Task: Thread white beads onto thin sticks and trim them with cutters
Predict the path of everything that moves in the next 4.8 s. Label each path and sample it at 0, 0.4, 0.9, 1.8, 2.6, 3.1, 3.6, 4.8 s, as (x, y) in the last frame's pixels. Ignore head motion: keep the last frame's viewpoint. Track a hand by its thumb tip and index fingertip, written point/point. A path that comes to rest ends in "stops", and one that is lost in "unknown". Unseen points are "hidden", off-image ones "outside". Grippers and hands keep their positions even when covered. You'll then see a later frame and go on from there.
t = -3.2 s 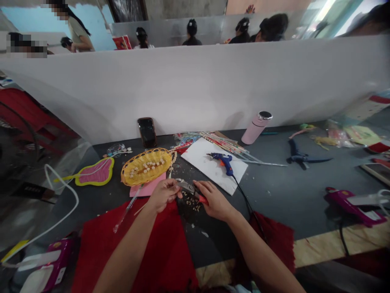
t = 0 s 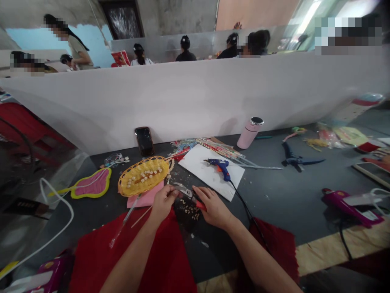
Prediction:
red-handled cutters: (192, 196) (192, 197) (188, 198) (189, 200) (200, 185) (190, 196) stops
short thin wooden stick: (174, 189) (173, 191) (171, 189) (171, 192) (172, 187) (174, 188) (174, 189) (174, 199)
left hand: (178, 191)/(180, 195) (178, 193)/(176, 196) (175, 190)/(176, 197) (176, 190)/(174, 197) (174, 187)/(174, 191) (176, 189)/(177, 192) (177, 191)/(176, 194) (176, 202)/(176, 196)
right hand: (201, 206)/(192, 188) (204, 208)/(191, 189) (200, 210)/(189, 191) (200, 209)/(189, 192) (202, 196)/(205, 181) (219, 242)/(210, 235) (221, 249)/(216, 249) (196, 198)/(187, 199)

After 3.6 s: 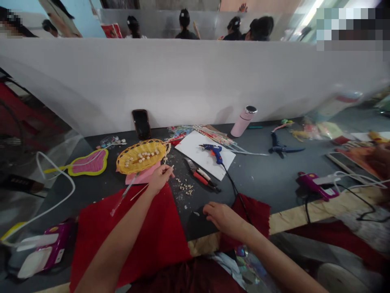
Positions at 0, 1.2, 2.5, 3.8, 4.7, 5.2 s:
short thin wooden stick: (171, 168) (171, 176) (170, 175) (175, 182) stops
left hand: (174, 169)/(172, 172) (172, 178)/(172, 174) (172, 177)/(172, 174) (177, 182)/(176, 181) (178, 184)/(177, 187) (177, 185)/(177, 187)
right hand: (210, 216)/(206, 216) (191, 176)/(182, 177) (186, 177)/(183, 175) (181, 180)/(178, 178) stops

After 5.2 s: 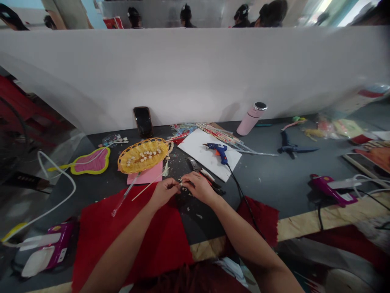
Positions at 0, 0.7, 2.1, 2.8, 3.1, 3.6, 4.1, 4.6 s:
red-handled cutters: (198, 170) (198, 170) (198, 170) (198, 170) (198, 172) (206, 162) (195, 168) (191, 171)
short thin wooden stick: (179, 184) (179, 185) (179, 183) (177, 182) (177, 181) (174, 179) (172, 156) (176, 158)
left hand: (180, 187)/(179, 189) (180, 186)/(180, 189) (179, 185)/(179, 189) (178, 183)/(177, 187) (178, 183)/(177, 187) (176, 178)/(175, 182) (174, 157)/(175, 158) (177, 159)/(177, 162)
right hand: (184, 184)/(181, 181) (184, 183)/(181, 180) (185, 183)/(180, 179) (197, 178)/(192, 175) (202, 181)/(204, 178) (201, 175)/(201, 174) (198, 179)/(192, 173) (196, 181)/(190, 176)

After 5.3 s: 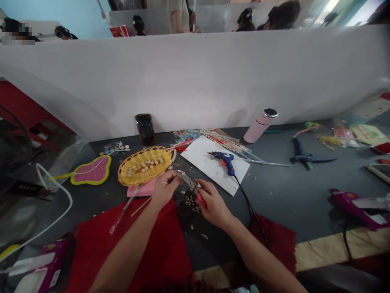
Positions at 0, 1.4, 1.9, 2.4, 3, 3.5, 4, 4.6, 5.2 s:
left hand: (181, 177)/(183, 178) (182, 182)/(180, 191) (182, 179)/(185, 179) (181, 181)/(184, 187) (182, 180)/(184, 183) (181, 182)/(183, 187) (181, 181)/(183, 186) (183, 183)/(182, 188) (181, 180)/(182, 182)
right hand: (200, 199)/(192, 192) (203, 202)/(193, 182) (204, 202)/(194, 181) stops

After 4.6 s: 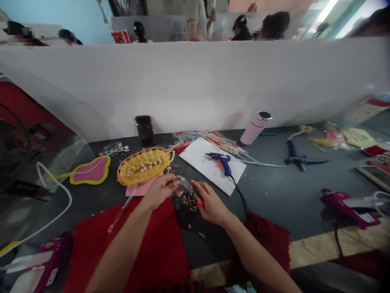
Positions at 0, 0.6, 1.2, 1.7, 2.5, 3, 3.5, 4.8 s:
red-handled cutters: (193, 192) (193, 188) (192, 190) (192, 189) (191, 190) (193, 191) (192, 189) (200, 181)
short thin wooden stick: (177, 181) (177, 177) (177, 180) (175, 178) (176, 177) (177, 181) (176, 178) (173, 202)
left hand: (181, 182)/(180, 187) (179, 179)/(180, 181) (181, 181)/(180, 187) (179, 179)/(181, 184) (177, 179)/(179, 184) (182, 182)/(180, 187) (179, 179)/(179, 186) (176, 202)/(174, 205)
right hand: (200, 202)/(191, 181) (201, 201)/(192, 179) (200, 202)/(191, 181) (201, 203)/(191, 180) (199, 205)/(190, 182) (201, 202)/(191, 181) (197, 203)/(188, 184) (212, 187)/(207, 177)

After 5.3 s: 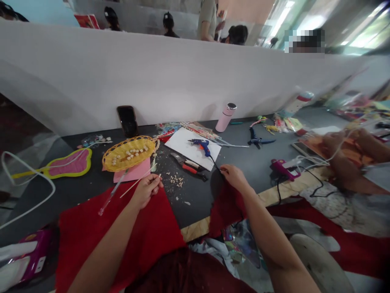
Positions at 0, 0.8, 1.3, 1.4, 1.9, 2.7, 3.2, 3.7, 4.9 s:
short thin wooden stick: (158, 177) (162, 176) (164, 174) (164, 173) (168, 172) (163, 167) (170, 168) stops
left hand: (161, 178)/(161, 180) (164, 178)/(164, 180) (167, 178)/(166, 177) (167, 177)/(167, 174) (169, 173)/(170, 173) (171, 169)/(168, 169) (172, 168)/(175, 168) (174, 169)/(176, 172) (174, 170)/(175, 175)
right hand: (224, 172)/(220, 170) (181, 167)/(179, 170) (182, 172)/(177, 172) (184, 170)/(179, 170) (184, 171)/(179, 171) (176, 171)/(173, 168) (178, 166)/(176, 167) (177, 167)/(174, 169) (177, 169)/(174, 171)

